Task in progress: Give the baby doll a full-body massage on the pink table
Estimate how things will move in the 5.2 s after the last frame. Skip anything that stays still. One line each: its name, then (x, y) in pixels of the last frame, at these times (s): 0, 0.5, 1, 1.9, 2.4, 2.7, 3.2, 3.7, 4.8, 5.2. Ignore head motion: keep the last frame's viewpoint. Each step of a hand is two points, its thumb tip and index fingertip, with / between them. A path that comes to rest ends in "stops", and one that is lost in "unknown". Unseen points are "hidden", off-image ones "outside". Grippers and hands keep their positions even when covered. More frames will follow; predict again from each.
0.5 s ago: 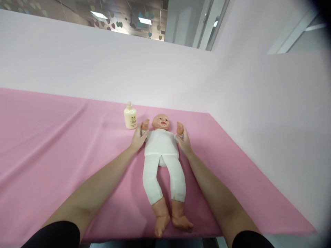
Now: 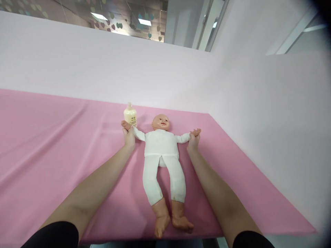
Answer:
left hand: (132, 126)/(130, 124) (153, 138)/(158, 130) (129, 126)/(129, 126) (147, 129)/(145, 123) (129, 126)/(128, 124) (147, 131)/(146, 123) (145, 129)/(143, 122) (129, 125)/(127, 124) unknown
right hand: (191, 134)/(196, 128) (174, 141)/(168, 130) (192, 135)/(196, 131) (178, 135)/(182, 124) (191, 133)/(196, 128) (178, 136)/(179, 125) (179, 134)/(183, 123) (191, 134)/(195, 128) (192, 134)/(195, 130) (180, 136)/(182, 124)

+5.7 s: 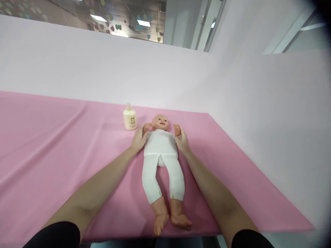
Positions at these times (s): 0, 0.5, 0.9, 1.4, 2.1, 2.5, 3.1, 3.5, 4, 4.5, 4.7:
left hand: (148, 132)/(148, 125) (127, 126)/(127, 125) (144, 129)/(143, 122) (138, 127)/(136, 122) (143, 128)/(142, 122) (153, 137)/(156, 130) (126, 127)/(125, 125) (149, 132)/(149, 125) (139, 127)/(135, 121) (136, 126)/(130, 122) (148, 132)/(147, 124)
right hand: (176, 136)/(177, 125) (191, 134)/(195, 129) (177, 135)/(179, 124) (181, 133)/(185, 123) (180, 135)/(181, 123) (173, 141)/(167, 131) (191, 134)/(194, 129) (174, 137)/(174, 126) (181, 133)/(184, 123) (186, 133)/(191, 125) (177, 135)/(178, 125)

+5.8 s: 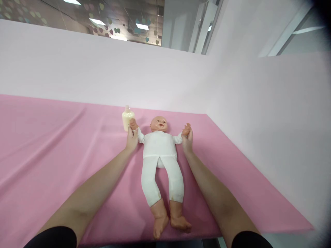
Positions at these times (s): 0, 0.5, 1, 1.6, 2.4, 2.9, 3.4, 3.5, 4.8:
left hand: (137, 128)/(135, 124) (150, 136)/(150, 128) (128, 129)/(128, 129) (152, 139)/(155, 131) (132, 128)/(131, 127) (152, 139)/(154, 131) (130, 129)/(130, 128) (129, 129)/(129, 129) (134, 128)/(133, 126)
right hand: (183, 134)/(188, 125) (173, 138)/(172, 128) (189, 135)/(194, 130) (171, 141)/(166, 131) (187, 134)/(192, 129) (171, 140)/(167, 131) (187, 135)/(193, 129) (188, 135)/(193, 130) (183, 135)/(188, 126)

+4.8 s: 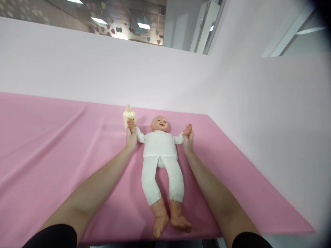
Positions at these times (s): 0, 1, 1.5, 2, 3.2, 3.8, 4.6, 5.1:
left hand: (135, 128)/(134, 125) (147, 133)/(141, 123) (146, 134)/(143, 123) (145, 134)/(145, 129) (149, 135)/(144, 124) (146, 134)/(145, 124) (145, 134)/(144, 128) (147, 136)/(145, 130)
right hand: (183, 135)/(189, 126) (177, 135)/(180, 125) (176, 136)/(179, 126) (176, 136)/(177, 127) (175, 136)/(182, 126) (177, 136)/(177, 127) (176, 138)/(176, 130) (173, 138)/(177, 130)

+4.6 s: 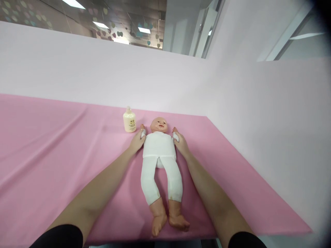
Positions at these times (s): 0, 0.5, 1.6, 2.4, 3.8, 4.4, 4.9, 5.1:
left hand: (145, 135)/(144, 129) (146, 137)/(145, 131) (148, 128)/(146, 123) (151, 143)/(152, 140) (149, 128)/(146, 122) (151, 151)/(155, 150) (147, 126)/(144, 117) (147, 128)/(146, 123)
right hand: (175, 139)/(175, 131) (172, 140)/(177, 131) (173, 129)/(174, 123) (173, 146)/(170, 138) (172, 127)/(172, 125) (175, 157)/(167, 152) (175, 126)/(178, 117) (174, 128)/(174, 122)

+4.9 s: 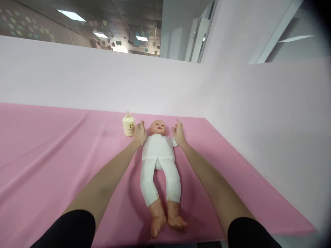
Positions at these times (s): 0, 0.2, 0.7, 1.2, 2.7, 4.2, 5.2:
left hand: (145, 130)/(143, 121) (146, 132)/(145, 127) (146, 129)/(143, 120) (147, 155)/(154, 152) (149, 139)/(147, 132) (147, 132)/(146, 125) (146, 137)/(146, 129)
right hand: (173, 128)/(176, 120) (172, 130)/(173, 124) (171, 131)/(173, 121) (175, 156)/(169, 146) (170, 144)/(170, 132) (170, 129)/(169, 128) (173, 138)/(174, 129)

